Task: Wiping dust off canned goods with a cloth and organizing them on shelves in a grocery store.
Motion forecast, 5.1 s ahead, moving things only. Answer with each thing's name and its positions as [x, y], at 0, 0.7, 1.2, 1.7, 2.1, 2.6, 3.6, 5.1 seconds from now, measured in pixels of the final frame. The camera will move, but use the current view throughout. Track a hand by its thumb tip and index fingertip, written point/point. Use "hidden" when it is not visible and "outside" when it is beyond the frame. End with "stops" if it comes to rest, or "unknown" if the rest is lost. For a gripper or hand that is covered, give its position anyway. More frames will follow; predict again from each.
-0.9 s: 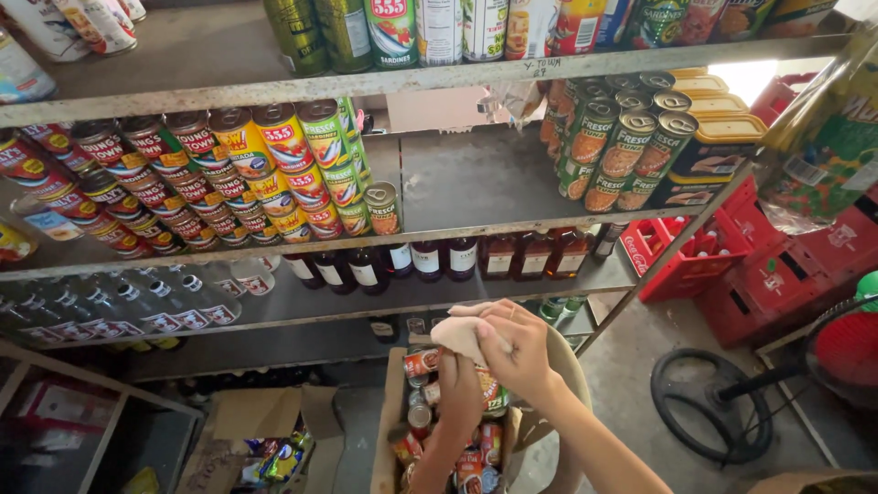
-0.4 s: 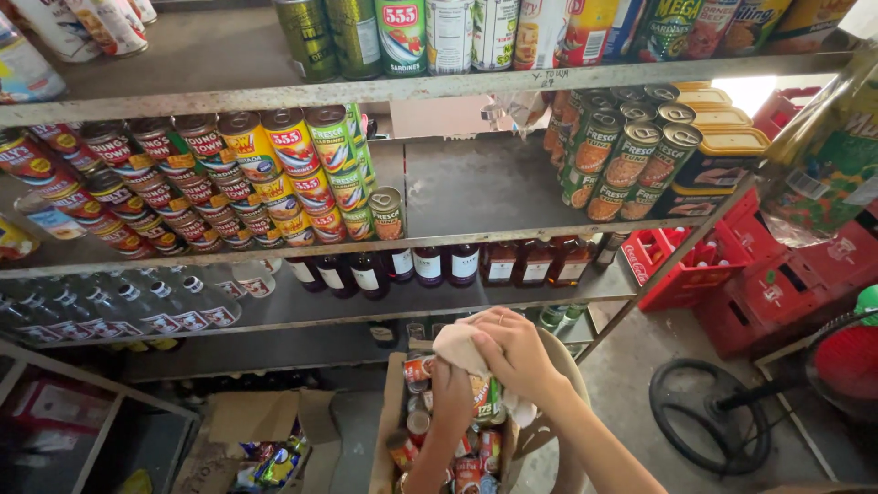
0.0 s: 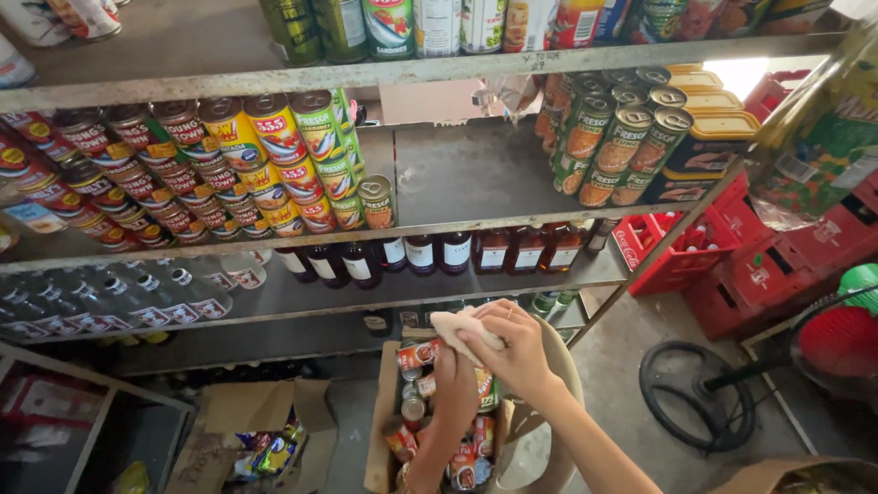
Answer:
green Fresca can: [481, 383] hidden hidden [448, 346] [465, 348] [452, 345] [446, 337] [416, 314]
beige wiping cloth: [461, 331] [428, 329] [443, 332] [468, 341] [496, 388] [468, 330] [459, 315] [448, 354]
left hand: [462, 341]/[459, 327] [431, 329]/[423, 314] [439, 331]/[435, 324] [423, 325]/[437, 319] [470, 327]/[469, 322] [436, 321]/[453, 319] [432, 311]/[447, 318] [392, 301]/[436, 306]
right hand: [465, 334]/[475, 329] [451, 361]/[441, 325] [466, 369]/[466, 316] [479, 337]/[473, 313] [478, 310]/[460, 309] [476, 307]/[461, 280] [472, 329]/[473, 300] [488, 353]/[467, 341]

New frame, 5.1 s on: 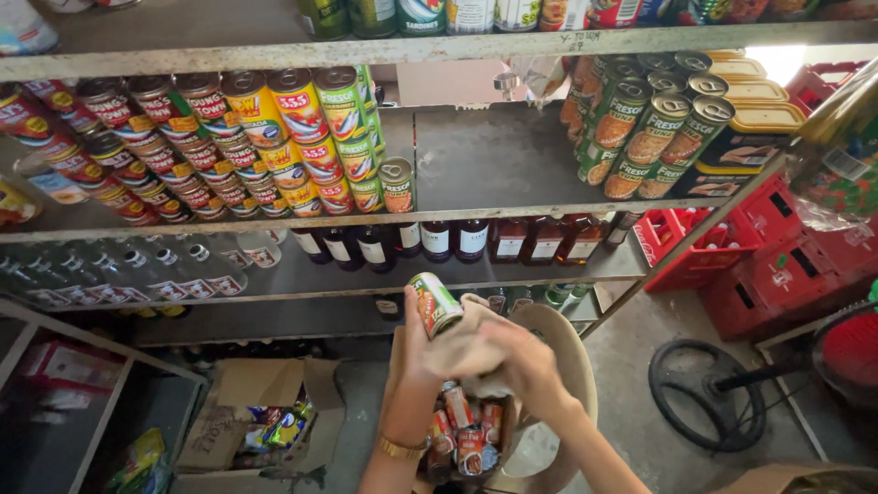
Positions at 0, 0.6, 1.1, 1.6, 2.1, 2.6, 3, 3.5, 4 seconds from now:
green Fresca can: [435, 305] [471, 356] [493, 359] [484, 352] [426, 280] [409, 178] [387, 136] [385, 137] [388, 150]
beige wiping cloth: [468, 347] [447, 304] [469, 311] [510, 352] [494, 338] [428, 251] [426, 237] [426, 235] [424, 242]
left hand: [411, 290]/[455, 297] [463, 336]/[455, 312] [472, 322]/[477, 309] [469, 317]/[476, 302] [421, 276]/[409, 264] [404, 189]/[382, 159] [373, 190]/[370, 166] [379, 184]/[369, 162] [395, 194]/[375, 170]
right hand: [509, 348]/[488, 335] [472, 320]/[460, 289] [518, 299]/[495, 309] [497, 304]/[489, 301] [477, 278]/[476, 269] [414, 213]/[420, 184] [389, 162]/[405, 135] [387, 167]/[404, 139] [397, 174]/[411, 145]

